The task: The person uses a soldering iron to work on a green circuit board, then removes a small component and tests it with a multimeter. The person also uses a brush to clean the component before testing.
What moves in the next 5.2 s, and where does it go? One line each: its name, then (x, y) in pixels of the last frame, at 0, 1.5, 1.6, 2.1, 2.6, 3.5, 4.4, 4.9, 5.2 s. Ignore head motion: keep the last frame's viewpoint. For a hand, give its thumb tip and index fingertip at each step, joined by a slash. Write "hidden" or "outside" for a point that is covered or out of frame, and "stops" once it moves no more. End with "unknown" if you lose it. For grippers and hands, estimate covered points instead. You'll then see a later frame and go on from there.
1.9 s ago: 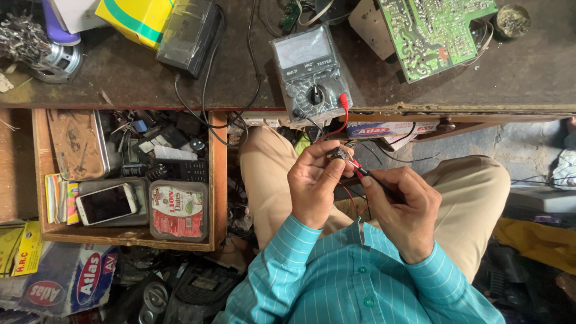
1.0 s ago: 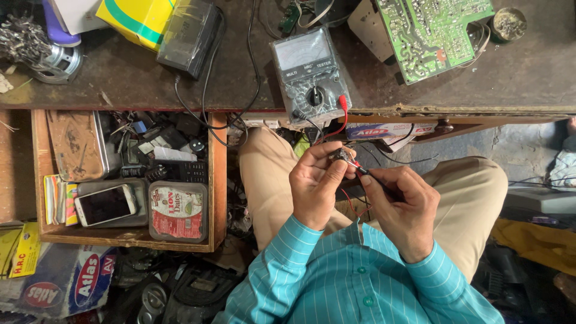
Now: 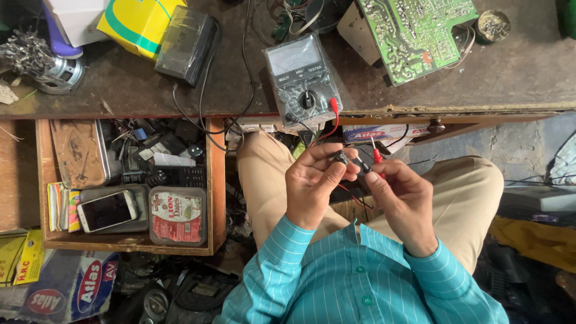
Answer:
small black electronic component: (340, 157) (339, 157) (339, 157) (342, 160) (343, 160) (348, 159) (336, 159) (270, 145) (246, 118)
red multimeter probe: (378, 161) (379, 186) (378, 187) (377, 185) (378, 184) (383, 183) (404, 163) (394, 118) (322, 81)
black multimeter probe: (362, 167) (360, 181) (359, 180) (354, 188) (354, 189) (357, 188) (353, 168) (403, 116) (329, 80)
grey analog multimeter: (301, 82) (301, 82) (301, 82) (301, 82) (301, 82) (301, 82) (301, 82) (301, 82) (257, 65)
left hand: (341, 164)/(340, 146) (341, 164)/(338, 147) (341, 164)/(337, 146) (346, 167)/(342, 149) (347, 167)/(345, 150) (352, 166)/(350, 149) (338, 167)/(335, 148) (273, 153)/(269, 138) (250, 126)/(243, 113)
right hand: (372, 177)/(372, 171) (368, 178)/(375, 172) (366, 181)/(373, 174) (363, 178)/(370, 172) (365, 178)/(372, 172) (370, 176)/(377, 170) (399, 164)/(400, 154) (379, 119)/(369, 114) (284, 82)/(283, 91)

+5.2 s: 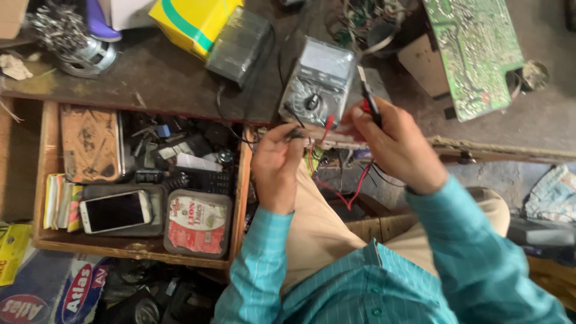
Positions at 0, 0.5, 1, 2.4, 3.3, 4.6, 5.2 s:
small black electronic component: (293, 135) (159, 162) (191, 155) hidden hidden hidden hidden
red multimeter probe: (366, 105) hidden hidden outside stops
black multimeter probe: (372, 104) hidden hidden outside outside hidden hidden
yellow-handled soldering iron: hidden hidden hidden (483, 203) outside (491, 199) (481, 197)
large green circuit board: (472, 52) (472, 52) (472, 52) (467, 48) (451, 60) (452, 67) (452, 71)
left hand: (298, 143)/(291, 129) (166, 167)/(148, 152) (188, 160)/(187, 143) (450, 75)/(421, 64) (414, 89)/(383, 54) (409, 94)/(383, 56) (407, 95)/(380, 58)
right hand: (352, 109)/(344, 116) (202, 57)/(204, 47) unknown

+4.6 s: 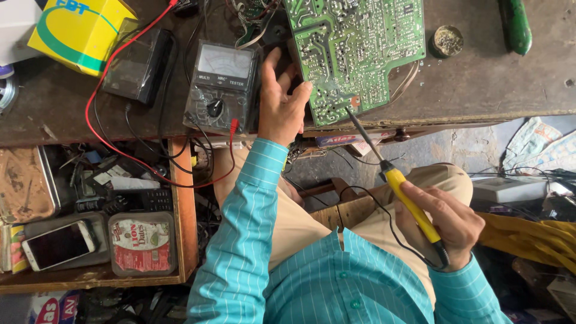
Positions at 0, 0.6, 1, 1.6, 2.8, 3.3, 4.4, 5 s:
yellow-handled soldering iron: (396, 180) (387, 180) (385, 178) (380, 182) (504, 93) (393, 172) (416, 169) (389, 181)
right hand: (402, 200)/(411, 179) (394, 204)/(396, 178) (394, 204)/(396, 178) (387, 215)/(382, 187) (522, 105)/(519, 100) (403, 192)/(411, 173) (428, 183)/(436, 171) (402, 204)/(411, 186)

